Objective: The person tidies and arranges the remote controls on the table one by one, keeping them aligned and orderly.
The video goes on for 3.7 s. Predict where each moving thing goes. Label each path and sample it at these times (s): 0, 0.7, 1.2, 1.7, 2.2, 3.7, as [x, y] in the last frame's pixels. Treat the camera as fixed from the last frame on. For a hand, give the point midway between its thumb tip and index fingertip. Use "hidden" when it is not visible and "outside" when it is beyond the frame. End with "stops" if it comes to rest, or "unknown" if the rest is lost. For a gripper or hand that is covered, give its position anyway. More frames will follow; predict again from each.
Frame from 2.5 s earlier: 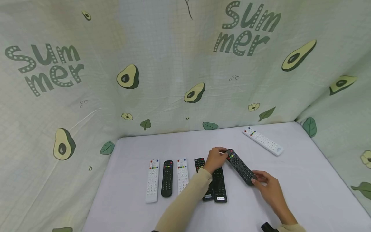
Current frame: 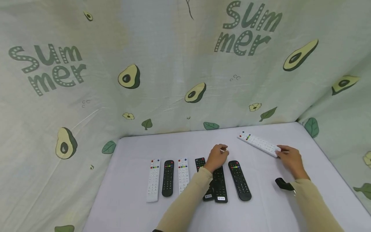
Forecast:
long white remote control: [260, 144] [253, 149] [253, 151] [256, 155] [264, 167] [263, 180]
left hand: [230, 150] [232, 145] [235, 146] [236, 147] [245, 153] [257, 161]
right hand: [282, 151] [275, 154] [275, 155] [279, 162] [285, 180] [276, 197]

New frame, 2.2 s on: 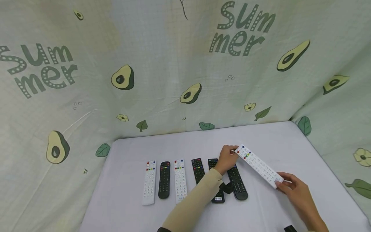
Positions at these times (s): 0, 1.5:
long white remote control: [260, 166] [259, 179]
left hand: [241, 152] [252, 160]
right hand: [280, 179] [271, 196]

